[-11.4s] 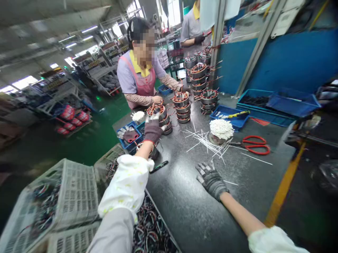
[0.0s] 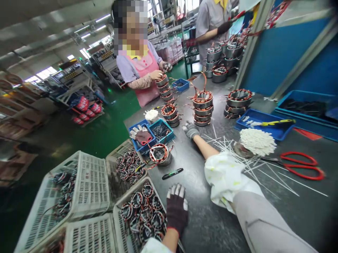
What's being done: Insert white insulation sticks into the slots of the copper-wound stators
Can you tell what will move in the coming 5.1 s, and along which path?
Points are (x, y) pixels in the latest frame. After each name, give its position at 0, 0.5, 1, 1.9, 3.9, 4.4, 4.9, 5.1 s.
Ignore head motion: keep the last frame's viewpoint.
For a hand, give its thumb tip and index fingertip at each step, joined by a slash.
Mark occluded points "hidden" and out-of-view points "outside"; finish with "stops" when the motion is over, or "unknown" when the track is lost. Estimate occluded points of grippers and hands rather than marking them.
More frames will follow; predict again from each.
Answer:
copper-wound stator: (169, 111) (171, 111) (191, 137) (196, 210) outside hidden hidden hidden
copper-wound stator: (172, 118) (173, 119) (191, 145) (229, 208) outside hidden hidden hidden
copper-wound stator: (174, 123) (175, 124) (191, 151) (227, 224) (227, 224) (227, 224) (224, 210) (225, 213)
left hand: (183, 200)/(184, 188) (184, 199)/(184, 187) (182, 196)/(183, 186) (180, 209)/(199, 205) outside unknown
right hand: (178, 124)/(181, 122) (177, 113)/(175, 117) (193, 150)/(194, 156) (232, 242)/(231, 223) outside outside (204, 227)/(210, 214) (210, 225)/(220, 217)

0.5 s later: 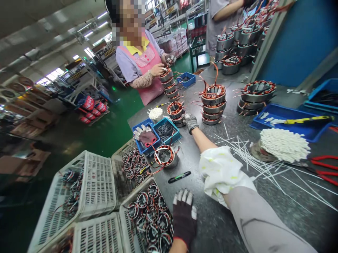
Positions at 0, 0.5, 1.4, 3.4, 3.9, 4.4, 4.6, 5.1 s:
copper-wound stator: (175, 109) (198, 138) (208, 225) outside hidden hidden hidden hidden
copper-wound stator: (178, 117) (199, 147) (248, 223) outside hidden hidden hidden hidden
copper-wound stator: (180, 123) (199, 153) (243, 240) (243, 240) (243, 240) (240, 222) (241, 223) outside
black and green marker pen: (180, 176) (180, 176) (180, 176) (180, 176) (180, 176) (180, 176) (180, 176) (189, 193)
left hand: (192, 207)/(191, 194) (190, 203)/(190, 191) (190, 233)/(213, 226) outside unknown
right hand: (183, 111)/(181, 115) (202, 153)/(204, 161) outside/(253, 247) outside outside (218, 245)/(224, 228) (224, 241)/(235, 231) outside

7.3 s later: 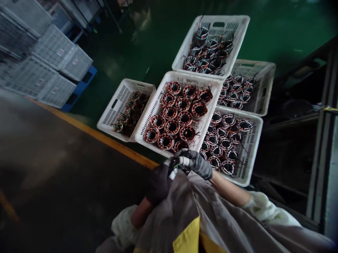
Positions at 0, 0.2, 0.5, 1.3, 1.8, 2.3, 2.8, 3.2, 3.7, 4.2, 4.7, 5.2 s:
black and green marker pen: (176, 167) (184, 162) (174, 144) (169, 144) (169, 140) (155, 136) (153, 133) (161, 125) (160, 123) (175, 127) (176, 126) (190, 134)
left hand: (174, 172)/(171, 165) (181, 168)/(177, 175) (160, 152)/(153, 152) (162, 108)/(159, 106) (162, 108)/(159, 106) (162, 109)/(160, 107) (163, 109)/(160, 107) (161, 109)/(159, 107) (160, 109)/(158, 107) (159, 108)/(156, 107) stops
right hand: (176, 161)/(178, 163) (186, 151)/(186, 157) (186, 136)/(186, 138) (167, 141)/(167, 143) (170, 139)/(170, 141) (153, 136)/(153, 136) (156, 131)/(156, 133) (161, 123)/(161, 124) (159, 122)/(160, 123) (176, 126)/(175, 128) (178, 126)/(177, 127) (192, 133)/(190, 133)

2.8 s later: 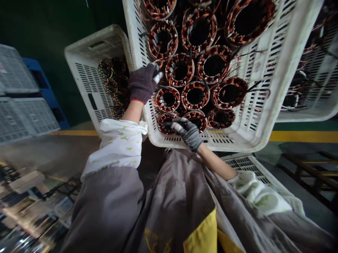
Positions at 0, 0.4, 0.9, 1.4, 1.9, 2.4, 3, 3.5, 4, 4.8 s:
black and green marker pen: (170, 124) (172, 103) (170, 101) (201, 96) (204, 93) (239, 93) (244, 74) (219, 66) (192, 65) (208, 49)
left hand: (162, 73)/(152, 71) (158, 74)/(151, 71) (156, 76)/(149, 73) (153, 74)/(145, 74) (153, 73)/(144, 75) (151, 71)/(143, 71) (149, 73)/(140, 75) (150, 74)/(141, 76) (151, 78)/(143, 79) (147, 85)/(143, 81)
right hand: (174, 123)/(174, 121) (173, 103)/(173, 102) (169, 103)/(170, 101) (203, 95)/(201, 97) (209, 93)/(206, 94) (242, 93)/(234, 93) (249, 74)/(241, 74) (220, 66)/(217, 66) (194, 64)/(192, 64) (214, 44)/(208, 47)

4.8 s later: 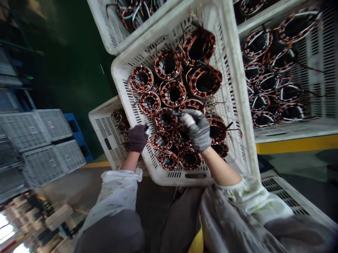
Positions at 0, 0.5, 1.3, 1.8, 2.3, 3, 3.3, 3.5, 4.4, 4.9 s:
black and green marker pen: (178, 114) (174, 95) (209, 83) (204, 85) (176, 85) (146, 103) (147, 103) (152, 89) (140, 79) (165, 60)
right hand: (181, 113)/(180, 111) (174, 97)/(174, 96) (212, 83)/(210, 83) (206, 84)/(203, 84) (175, 87)/(174, 86) (145, 104)/(147, 105) (145, 103)/(148, 104) (151, 87)/(151, 87) (139, 81)/(140, 82) (165, 57)/(163, 59)

